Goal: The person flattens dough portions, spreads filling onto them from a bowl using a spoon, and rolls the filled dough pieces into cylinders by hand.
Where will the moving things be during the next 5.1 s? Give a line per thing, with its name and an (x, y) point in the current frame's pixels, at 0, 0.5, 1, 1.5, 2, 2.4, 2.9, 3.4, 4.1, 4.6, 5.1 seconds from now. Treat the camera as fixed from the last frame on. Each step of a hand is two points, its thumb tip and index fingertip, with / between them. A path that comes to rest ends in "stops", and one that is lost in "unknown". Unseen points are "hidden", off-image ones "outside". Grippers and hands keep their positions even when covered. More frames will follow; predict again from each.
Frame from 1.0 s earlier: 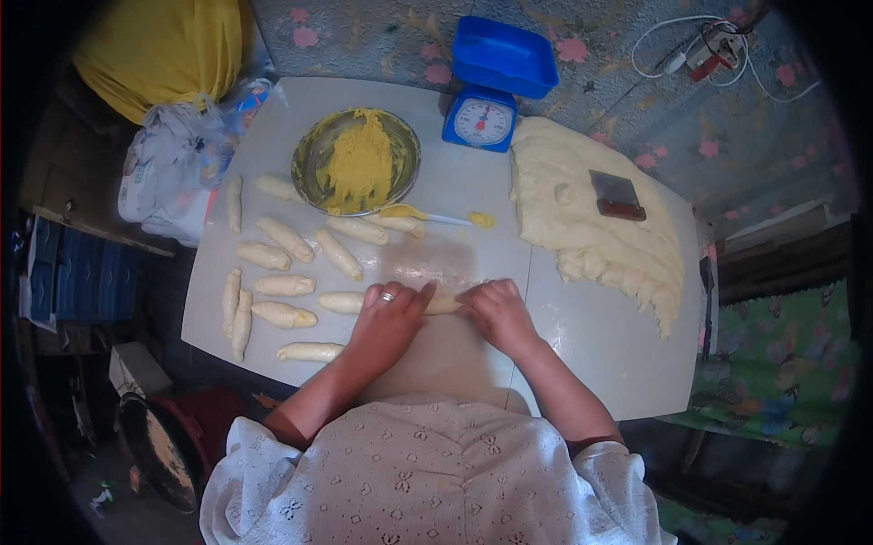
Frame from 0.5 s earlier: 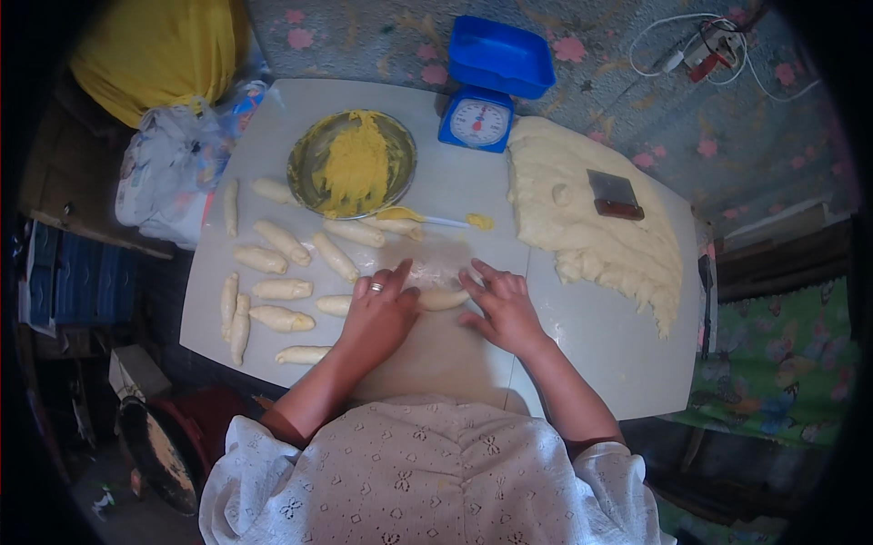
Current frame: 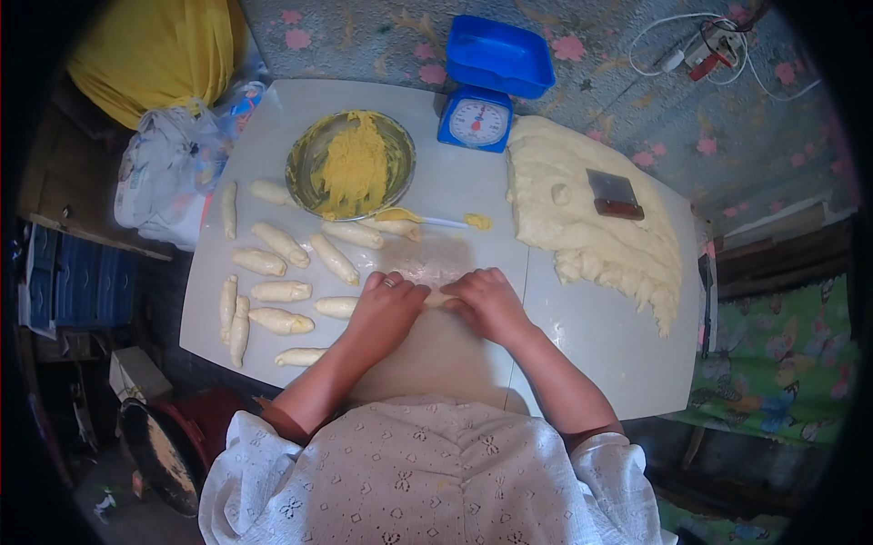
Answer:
filled dough roll: (436, 298) (435, 318) (423, 282) (445, 253) (439, 257) (410, 280) stops
white plastic spoon: (421, 218) (421, 218) (421, 218) (421, 218) (421, 218) (421, 218) (421, 218) (446, 216) (397, 176) stops
left hand: (421, 316)/(426, 292) (414, 328)/(421, 312) (398, 297)/(400, 268) (360, 304)/(352, 277) (402, 317)/(394, 266) (389, 278)/(385, 270) (405, 250)/(404, 233) (426, 215)/(427, 212) (411, 275)/(429, 233) (491, 371)/(492, 332) (479, 344)/(465, 312)
right hand: (450, 312)/(443, 288) (453, 324)/(446, 310) (441, 304)/(432, 266) (451, 259)/(464, 218) (444, 270)/(445, 257) (436, 292)/(436, 275) (578, 503)/(621, 500) (625, 458)/(658, 450) (626, 322)/(637, 307) (628, 331)/(644, 315) (635, 316)/(653, 311)

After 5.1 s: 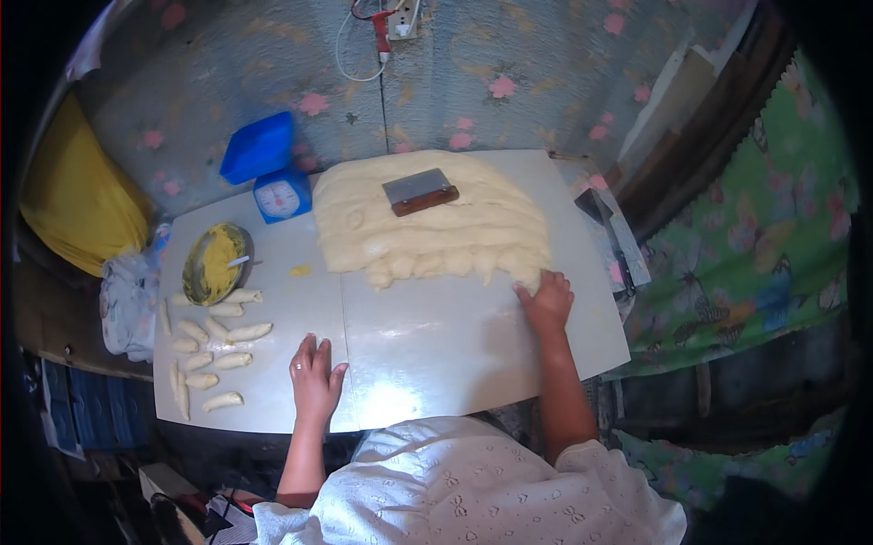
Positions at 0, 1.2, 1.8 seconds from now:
right hand: (517, 289)/(543, 275) (537, 272)/(536, 259) (542, 279)/(527, 262)

